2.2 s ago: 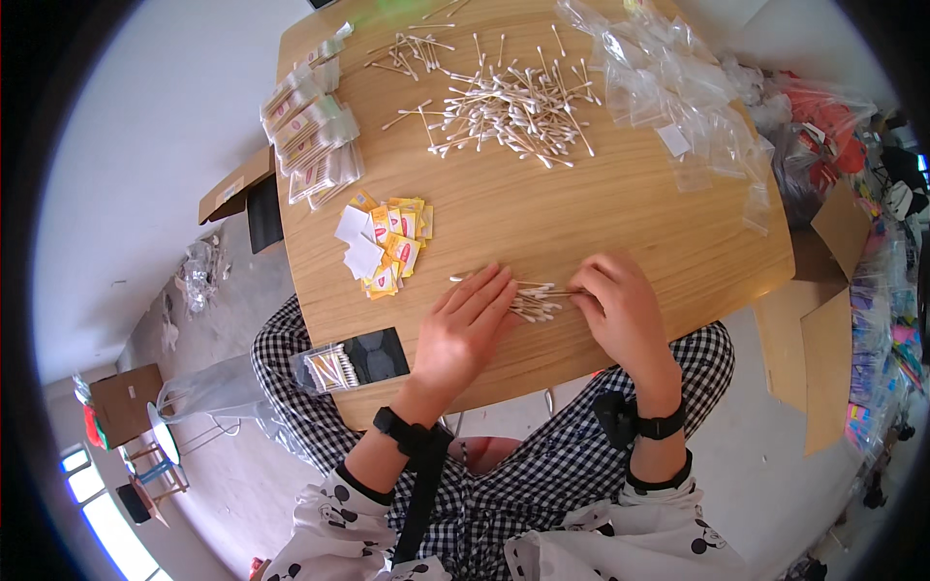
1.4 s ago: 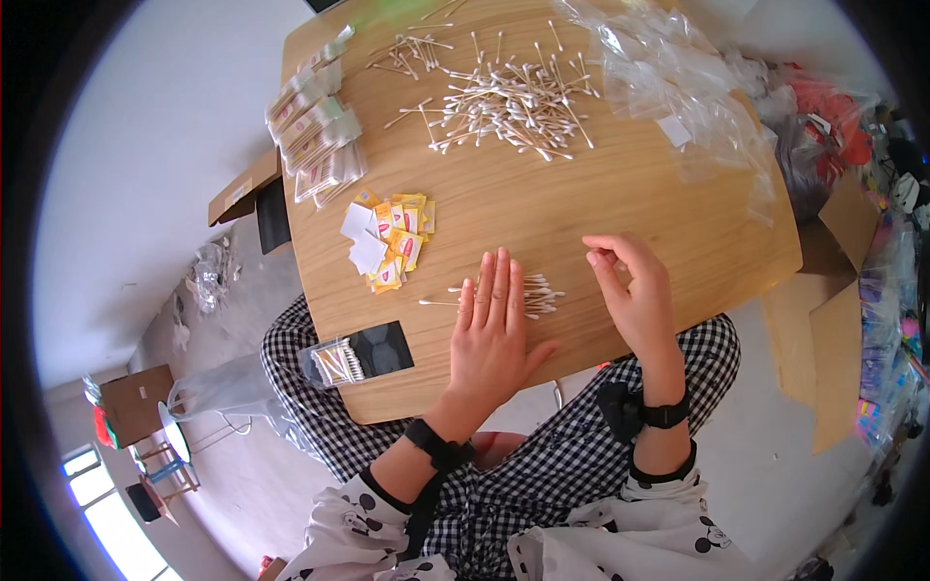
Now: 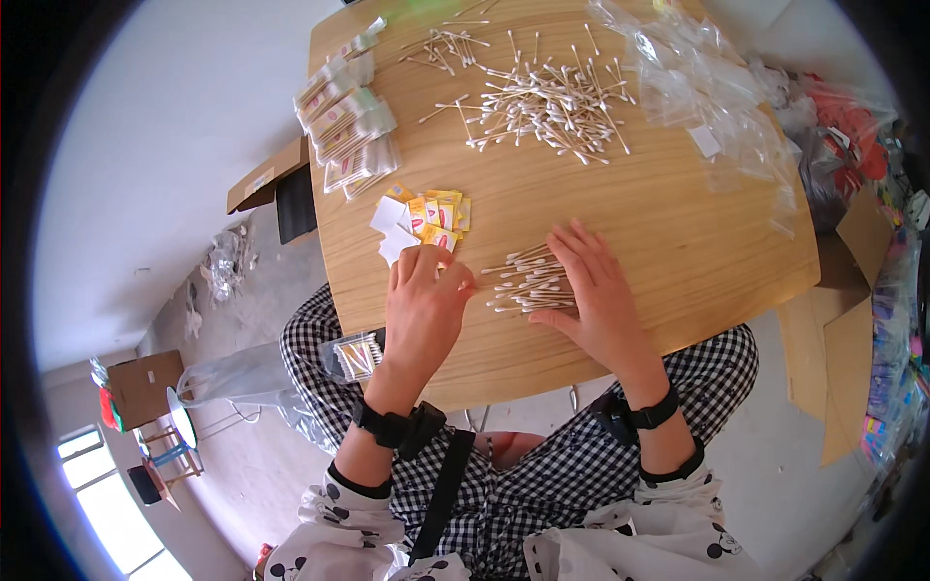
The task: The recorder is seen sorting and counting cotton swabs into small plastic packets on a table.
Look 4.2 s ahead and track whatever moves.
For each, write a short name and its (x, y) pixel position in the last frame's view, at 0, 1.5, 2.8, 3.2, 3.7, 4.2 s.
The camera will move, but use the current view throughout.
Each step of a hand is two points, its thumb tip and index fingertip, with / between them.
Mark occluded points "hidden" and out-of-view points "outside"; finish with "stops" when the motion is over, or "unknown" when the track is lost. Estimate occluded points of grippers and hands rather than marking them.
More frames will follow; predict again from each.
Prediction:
bunch of cotton swabs: (532, 280) (552, 279) (536, 272) (532, 274) stops
left hand: (464, 290)/(466, 277) (592, 334)/(552, 257) (577, 319)/(522, 232) (575, 342)/(519, 250) (577, 333)/(525, 248) (568, 357)/(512, 249)
right hand: (532, 317)/(552, 237) (632, 222)/(633, 210) (601, 321)/(605, 294) (576, 299)/(573, 280) (576, 303)/(577, 292) (617, 341)/(617, 334)

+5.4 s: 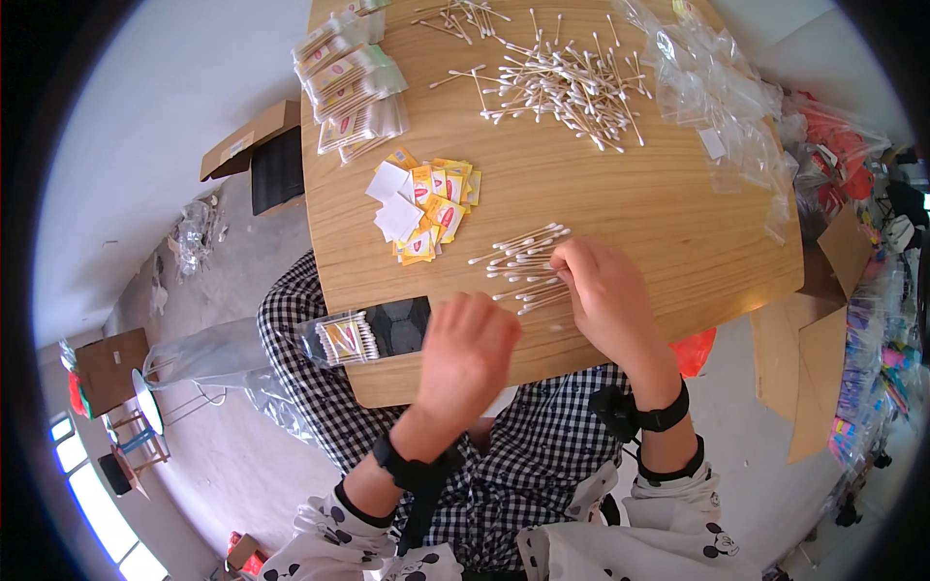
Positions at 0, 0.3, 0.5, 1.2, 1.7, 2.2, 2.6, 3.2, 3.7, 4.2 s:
bunch of cotton swabs: (530, 267) (534, 266) (539, 264) (541, 278) (541, 288) (545, 296) (544, 292) (540, 292) (536, 298) (536, 298)
single cotton swab: hidden hidden hidden hidden (564, 264) (564, 264) (560, 263) (714, 319) hidden hidden
left hand: (509, 335)/(509, 332) (523, 310)/(521, 303) (503, 291)/(500, 263) unknown
right hand: (573, 275)/(565, 266) (604, 296)/(598, 289) (584, 324)/(577, 316) (621, 304)/(627, 285) (585, 293)/(591, 265) (588, 302)/(591, 295) (573, 256)/(572, 246) (723, 339)/(729, 328) (630, 270)/(627, 241) (646, 308)/(619, 254)

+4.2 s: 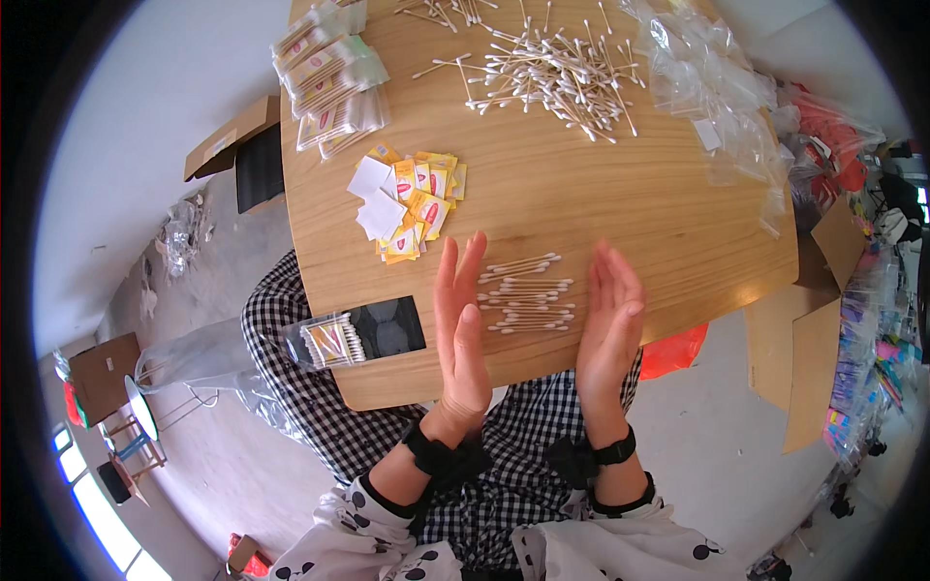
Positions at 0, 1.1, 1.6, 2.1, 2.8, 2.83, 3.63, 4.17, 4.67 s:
left hand: (421, 313)/(431, 235) (574, 363)/(527, 285) (575, 354)/(524, 276) (513, 323)/(472, 249) (456, 285)/(447, 212) (451, 283)/(444, 212) unknown
right hand: (642, 305)/(613, 248) (678, 313)/(640, 254) (627, 314)/(609, 256) (606, 322)/(587, 259) (615, 262)/(583, 201) (616, 262)/(583, 201) (591, 297)/(573, 313) (584, 299)/(572, 315) (589, 294)/(570, 303)

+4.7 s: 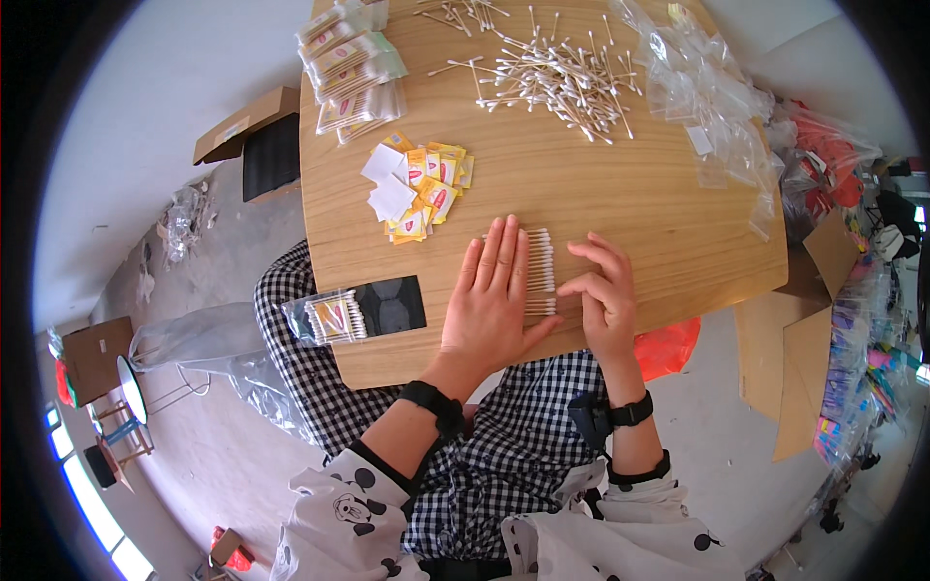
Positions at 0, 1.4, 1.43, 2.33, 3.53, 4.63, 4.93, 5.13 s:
bunch of cotton swabs: hidden (525, 275) (525, 275) (525, 291) (514, 303) (422, 306) (402, 303) (395, 305)
clear plastic swab packet with yellow label: (328, 318) (328, 318) (328, 318) (328, 318) (328, 318) (328, 318) (359, 313) (361, 313)
right hand: (584, 284)/(565, 291) (578, 276)/(560, 269) (578, 275)/(559, 268) (574, 268)/(565, 252) (519, 256)/(522, 203) (430, 261)/(411, 212) (415, 257)/(398, 207) (408, 260)/(390, 211)

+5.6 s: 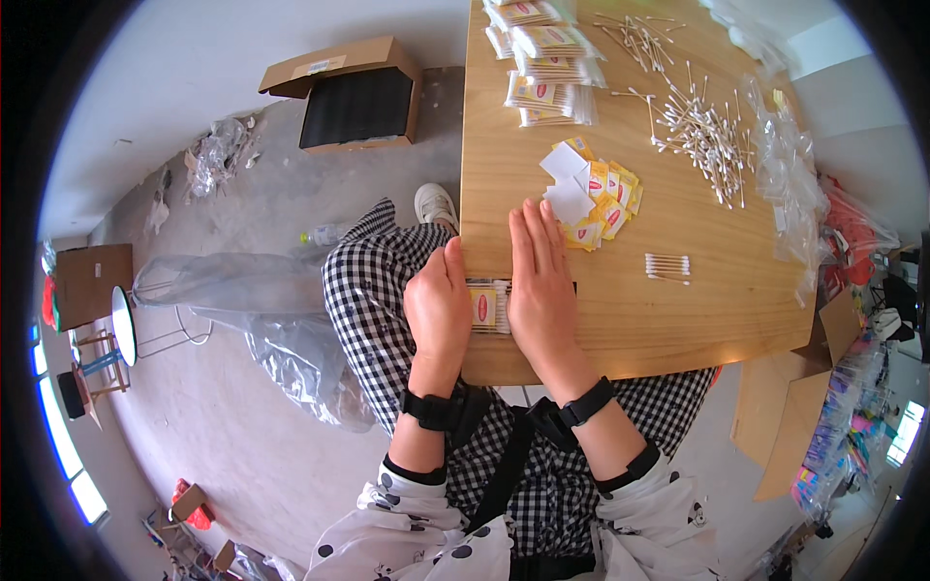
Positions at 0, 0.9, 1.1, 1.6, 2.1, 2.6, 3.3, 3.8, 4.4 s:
bunch of cotton swabs: (509, 306) (493, 307) (488, 306) hidden hidden hidden hidden hidden hidden
small bunch of cotton swabs: (667, 267) (667, 267) (667, 267) (667, 267) (668, 267) (671, 289) (670, 278) (670, 284) (669, 296)
left hand: (453, 241)/(452, 271) (480, 338)/(477, 272) (477, 338)/(477, 278) (489, 334)/(489, 273) (645, 297)/(660, 257) (644, 299)/(657, 282) (645, 297)/(663, 250) (640, 297)/(655, 280) (634, 303)/(655, 254)
right hand: (521, 261)/(519, 211) (503, 302)/(513, 247) (502, 290)/(509, 238) (582, 276)/(601, 229) (702, 209)/(736, 186) (713, 235)/(723, 233) (684, 283)/(685, 271) (676, 273)/(666, 247) (692, 300)/(695, 269)

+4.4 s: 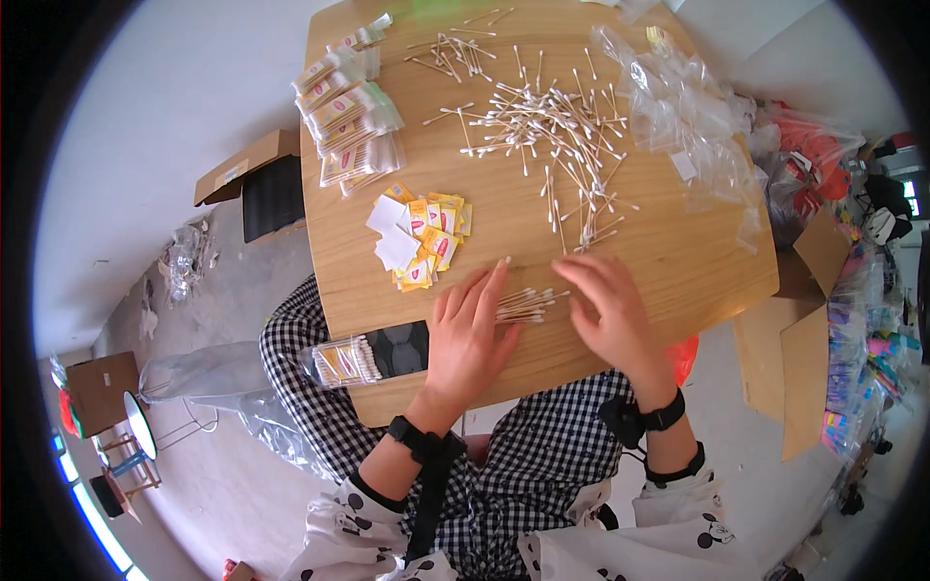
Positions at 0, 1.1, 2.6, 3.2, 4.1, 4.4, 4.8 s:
small bunch of cotton swabs: (523, 305) (511, 334) (495, 323) (495, 323) (503, 340) (507, 338) (502, 323)
left hand: (509, 318)/(503, 265) (560, 362)/(509, 298) (441, 312)/(433, 264) (453, 331)/(437, 279) (542, 374)/(493, 308) (527, 350)/(495, 290) (546, 313)/(518, 247)
right hand: (580, 295)/(563, 263) (587, 328)/(584, 306) (573, 300)/(552, 259) (567, 307)/(541, 267) (570, 313)/(563, 280) (576, 314)/(569, 284) (577, 315)/(571, 284)

